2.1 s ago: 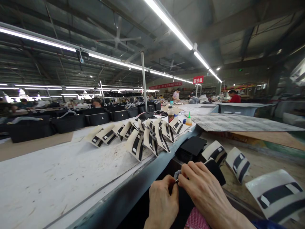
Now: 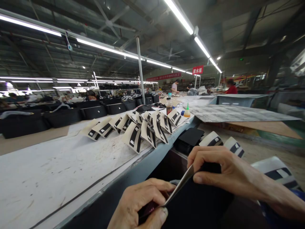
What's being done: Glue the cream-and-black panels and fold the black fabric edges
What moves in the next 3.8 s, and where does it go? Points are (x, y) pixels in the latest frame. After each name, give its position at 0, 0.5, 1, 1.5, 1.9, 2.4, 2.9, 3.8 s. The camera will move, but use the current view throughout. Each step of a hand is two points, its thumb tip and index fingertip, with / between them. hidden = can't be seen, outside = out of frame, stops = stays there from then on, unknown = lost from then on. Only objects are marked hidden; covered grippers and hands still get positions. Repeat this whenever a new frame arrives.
black fabric panel with cream backing: (195, 202) (199, 204) (200, 201) (191, 195) (191, 194) (176, 176) (173, 185) (184, 185)
right hand: (191, 178)/(199, 181) (190, 178)/(197, 178) (188, 171)/(192, 174) (184, 165)/(190, 169) (182, 168)/(188, 173) (181, 166)/(170, 167) (184, 165)/(178, 165) (178, 158)/(182, 168)

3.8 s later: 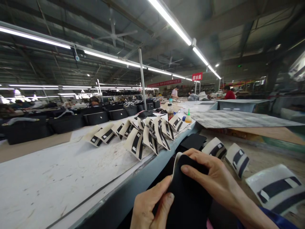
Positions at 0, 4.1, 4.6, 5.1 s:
black fabric panel with cream backing: (188, 194) (188, 208) (186, 210) (184, 211)
right hand: (181, 165)/(185, 176) (181, 189)/(191, 186) (199, 151)/(196, 157) (175, 184)/(180, 197)

